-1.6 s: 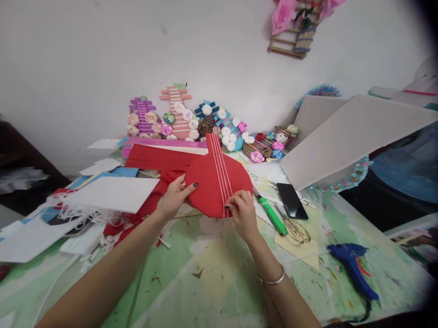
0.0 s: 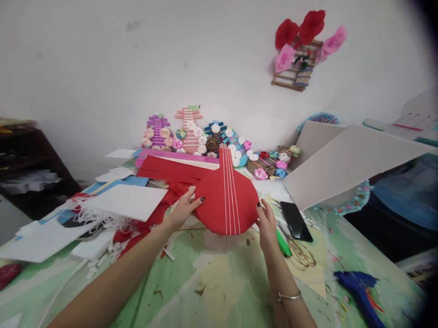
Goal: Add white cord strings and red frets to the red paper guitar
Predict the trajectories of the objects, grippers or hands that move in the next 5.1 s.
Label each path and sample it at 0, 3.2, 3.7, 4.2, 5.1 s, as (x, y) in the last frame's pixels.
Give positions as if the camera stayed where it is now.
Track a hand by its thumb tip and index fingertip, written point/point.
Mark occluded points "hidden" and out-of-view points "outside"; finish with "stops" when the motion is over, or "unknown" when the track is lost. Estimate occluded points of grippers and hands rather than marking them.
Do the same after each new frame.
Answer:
red paper guitar: (227, 198) (227, 197) (230, 201) (229, 204) (231, 209)
white cord piece: hidden (250, 195) (244, 193) (243, 197) (241, 203)
left hand: (204, 196)/(205, 188) (205, 200)/(206, 191) (205, 212)/(207, 205) (227, 144)/(232, 139) (238, 149)/(240, 150)
right hand: (258, 204)/(262, 199) (257, 152)/(255, 140) (247, 152)/(247, 147) (241, 155)/(243, 148) (236, 158)/(243, 141)

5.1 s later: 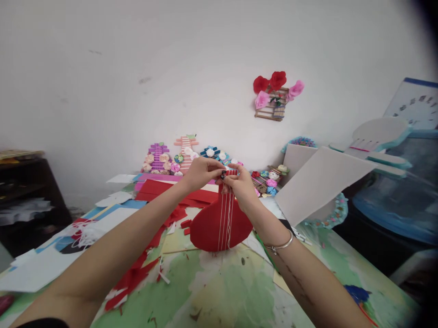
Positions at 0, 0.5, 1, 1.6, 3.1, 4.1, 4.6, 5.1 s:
red paper guitar: (221, 222) (221, 222) (220, 221) (220, 221) (219, 221) (219, 215) (210, 204) (209, 206)
white cord piece: (229, 216) (228, 217) (228, 220) (227, 221) (226, 220) (218, 206) (205, 199) (204, 200)
left hand: (225, 172)/(227, 173) (223, 170)/(223, 171) (221, 168)/(218, 169) (221, 168)/(217, 170) (221, 176)/(221, 172) (219, 170)/(215, 169) (200, 156)/(196, 157) (197, 156)/(194, 156)
right hand: (223, 179)/(229, 166) (225, 183)/(232, 171) (222, 194)/(232, 179) (223, 196)/(231, 182) (220, 195)/(227, 189) (223, 224)/(227, 215) (211, 245)/(212, 248) (210, 249)/(212, 253)

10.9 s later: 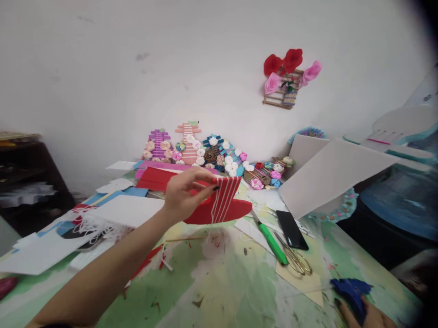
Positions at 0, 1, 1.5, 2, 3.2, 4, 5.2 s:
red paper guitar: (220, 205) (216, 245) stops
blue hot glue gun: hidden (362, 305) outside outside outside outside outside
left hand: (216, 189)/(216, 184) (221, 310)/(232, 313) (223, 310)/(234, 316) (219, 311)/(232, 318) (223, 301)/(228, 299) (225, 301)/(230, 298) (228, 308)/(235, 301)

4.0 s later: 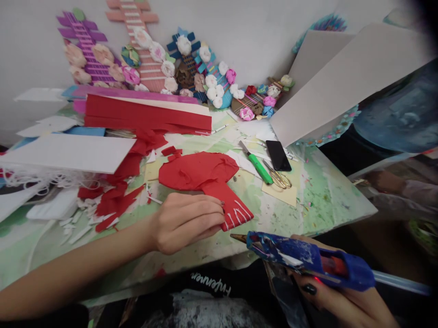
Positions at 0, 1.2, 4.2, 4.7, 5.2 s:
red paper guitar: (203, 176) (204, 176) (177, 128) (191, 158) (190, 160)
white cord piece: hidden hidden (199, 153) (186, 156) (181, 161)
blue hot glue gun: (309, 261) (309, 264) (319, 193) hidden hidden
left hand: (218, 224)/(224, 220) (222, 228)/(230, 222) (200, 132)/(202, 128) (172, 54)/(167, 60) (173, 71)/(166, 69)
right hand: (304, 279)/(294, 246) (296, 278)/(285, 261) (310, 197)/(315, 204) unknown

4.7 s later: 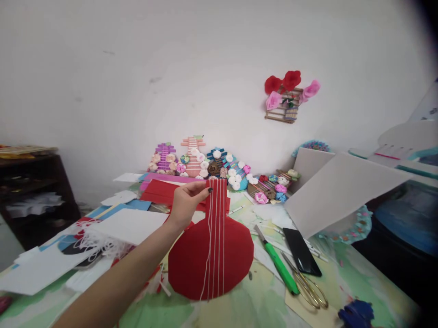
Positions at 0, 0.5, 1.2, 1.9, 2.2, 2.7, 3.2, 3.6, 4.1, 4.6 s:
red paper guitar: (212, 251) (211, 254) (218, 261) (221, 264) (219, 223) (225, 227) (227, 233) (230, 231) stops
white cord piece: (209, 248) (205, 253) (221, 255) (232, 256) (238, 240) (255, 249) (248, 255) (258, 261) (267, 274) (257, 291)
left hand: (213, 189)/(209, 186) (212, 197)/(208, 192) (230, 213)/(228, 203) (232, 222)/(244, 215) (227, 217)/(234, 215) (227, 230)/(233, 225) (229, 233)/(238, 230) (229, 235)/(237, 233) (226, 229)/(235, 229) (229, 232)/(236, 230)

